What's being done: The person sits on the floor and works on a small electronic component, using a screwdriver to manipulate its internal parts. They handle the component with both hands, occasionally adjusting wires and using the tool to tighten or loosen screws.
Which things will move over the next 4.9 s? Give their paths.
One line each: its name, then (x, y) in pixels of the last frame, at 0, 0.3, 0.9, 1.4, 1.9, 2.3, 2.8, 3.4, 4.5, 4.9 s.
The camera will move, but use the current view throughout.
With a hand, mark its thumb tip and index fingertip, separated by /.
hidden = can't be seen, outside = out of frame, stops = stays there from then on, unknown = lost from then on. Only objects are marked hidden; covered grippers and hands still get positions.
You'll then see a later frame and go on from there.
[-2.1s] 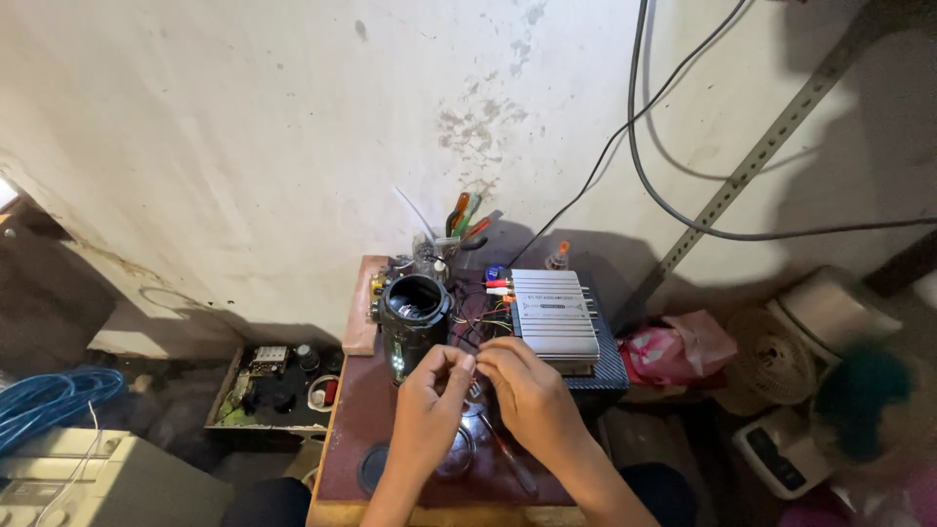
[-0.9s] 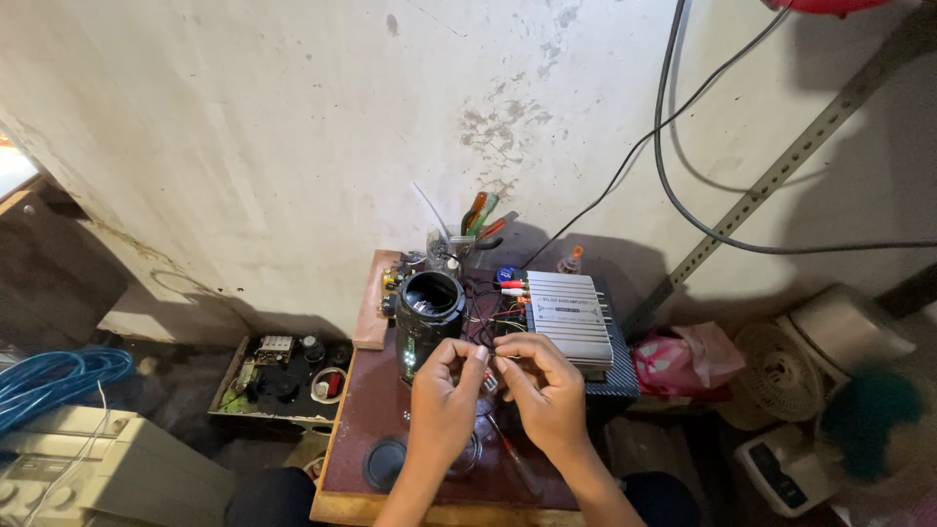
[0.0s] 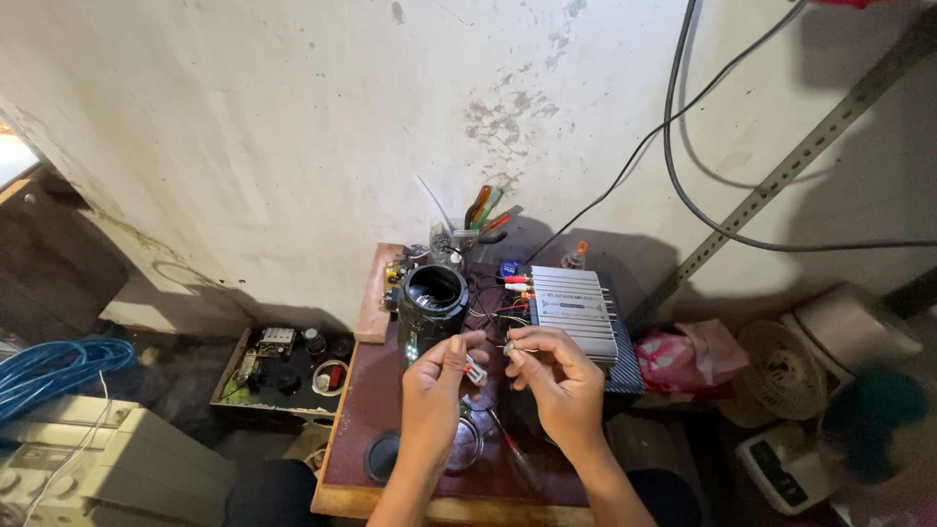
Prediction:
grey wire connector with orange levers: (476, 373) (477, 382) (479, 355) (479, 350) (485, 350) (484, 351) stops
left hand: (458, 338)/(485, 337) (460, 359)/(483, 337) (467, 352)/(471, 327) (466, 352)/(472, 328) (471, 354)/(475, 330) (475, 355)/(476, 336) (473, 353)/(476, 335) (477, 355)/(475, 337) (483, 353)/(481, 333) (490, 357)/(480, 337)

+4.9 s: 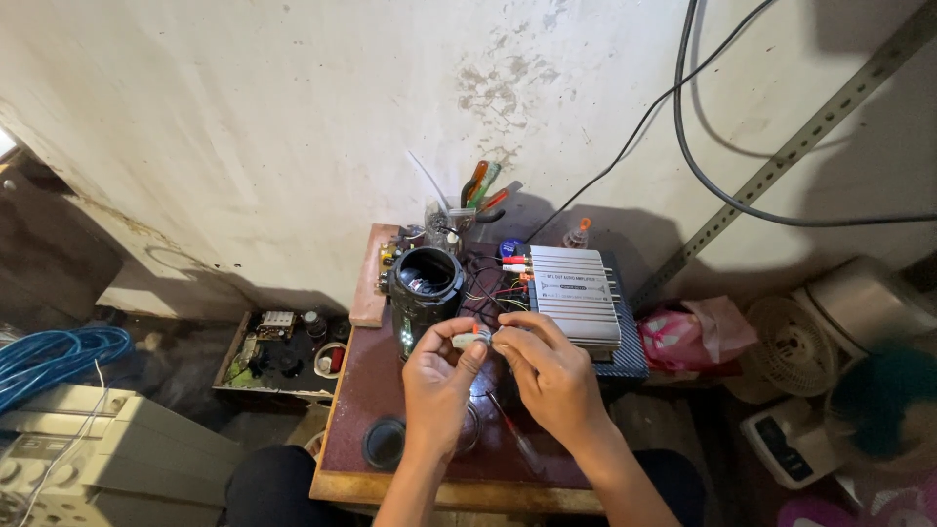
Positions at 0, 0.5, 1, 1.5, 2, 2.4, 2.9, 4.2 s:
grey wire connector with orange levers: (471, 338) (471, 341) (471, 341) (470, 355) (468, 370) (467, 382) (477, 372) (473, 334)
thin black wire: (492, 338) (492, 341) (497, 337) (496, 335) (496, 334) (502, 329) (516, 324) (501, 334)
left hand: (484, 344)/(474, 322) (483, 347)/(473, 325) (477, 345)/(473, 319) (489, 334)/(495, 341) (484, 334)/(490, 345) (468, 341)/(486, 328) (492, 376)/(498, 319) (468, 342)/(470, 318)
right hand: (501, 343)/(495, 337) (500, 346)/(497, 338) (510, 341)/(507, 335) (504, 339)/(501, 332) (505, 338)/(501, 334) (516, 335)/(511, 331) (527, 325)/(523, 323) (508, 343)/(507, 336)

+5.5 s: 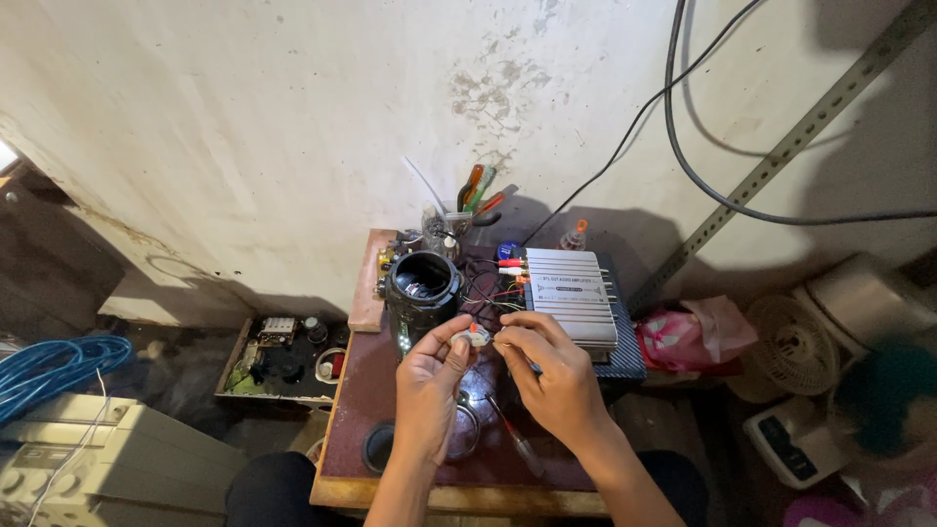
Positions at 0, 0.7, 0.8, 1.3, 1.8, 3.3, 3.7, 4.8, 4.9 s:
left hand: (466, 340)/(470, 318) (464, 341)/(469, 320) (465, 341)/(469, 320) (471, 340)/(475, 324) (477, 341)/(472, 321) (478, 344)/(481, 330) (485, 349)/(486, 337) (483, 350)/(483, 325) (481, 349)/(482, 323)

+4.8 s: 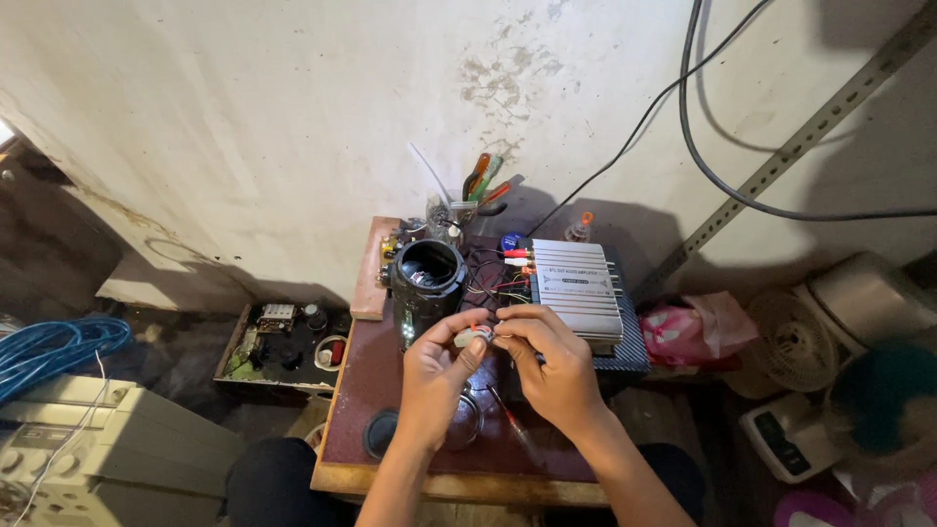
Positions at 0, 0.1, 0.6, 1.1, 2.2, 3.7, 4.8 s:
grey wire connector with orange levers: (471, 335) (472, 336) (474, 335) (478, 338) (483, 340) hidden (493, 335)
left hand: (487, 339)/(487, 314) (485, 338)/(486, 313) (486, 343)/(487, 314) (490, 345)/(491, 317) (493, 350)/(486, 321) (498, 322)/(500, 337) (497, 343)/(489, 328)
right hand: (501, 336)/(498, 329) (499, 337)/(499, 328) (532, 336)/(522, 327) (515, 345)/(515, 343) (516, 333)/(525, 314) (506, 338)/(507, 334) (520, 336)/(517, 333)

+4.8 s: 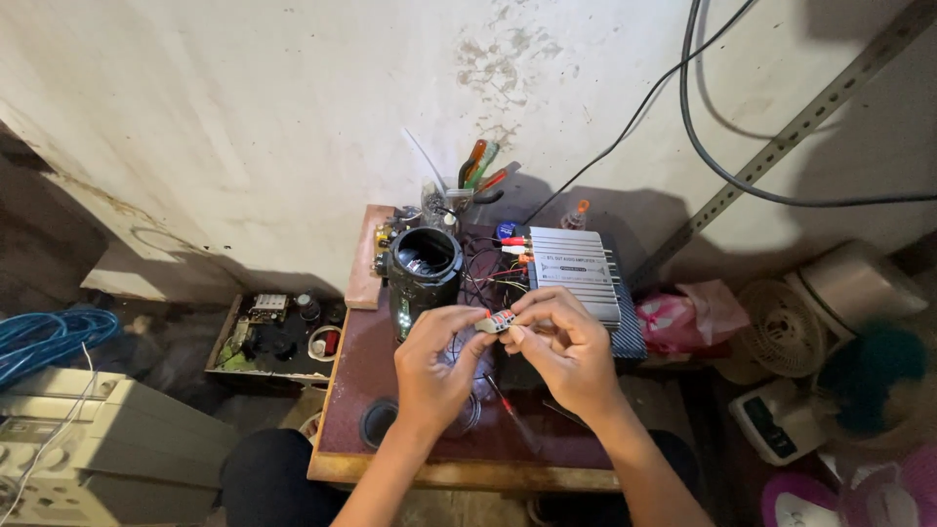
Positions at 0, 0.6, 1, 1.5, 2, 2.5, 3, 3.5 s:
left hand: (495, 331)/(487, 317) (491, 329)/(487, 315) (493, 333)/(488, 310) (494, 331)/(489, 309) (493, 332)/(489, 309) (495, 330)/(492, 309) (499, 326)/(486, 283) (490, 327)/(494, 305)

